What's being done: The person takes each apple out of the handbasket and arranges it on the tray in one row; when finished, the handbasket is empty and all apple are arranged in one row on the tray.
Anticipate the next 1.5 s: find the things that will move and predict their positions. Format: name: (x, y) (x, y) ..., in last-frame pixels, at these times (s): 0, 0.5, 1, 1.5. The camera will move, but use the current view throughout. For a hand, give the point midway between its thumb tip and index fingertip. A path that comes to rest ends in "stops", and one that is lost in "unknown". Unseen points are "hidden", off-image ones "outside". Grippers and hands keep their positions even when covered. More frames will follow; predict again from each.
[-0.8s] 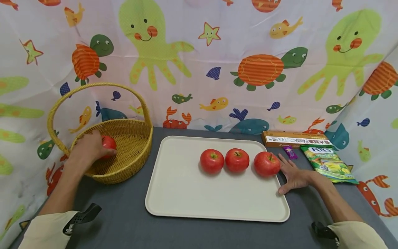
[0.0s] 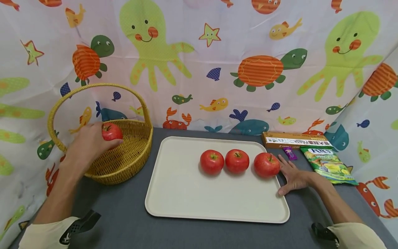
red apple: (111, 133) (125, 131) (155, 137) (175, 149)
left hand: (116, 135) (130, 130) (160, 136) (180, 148)

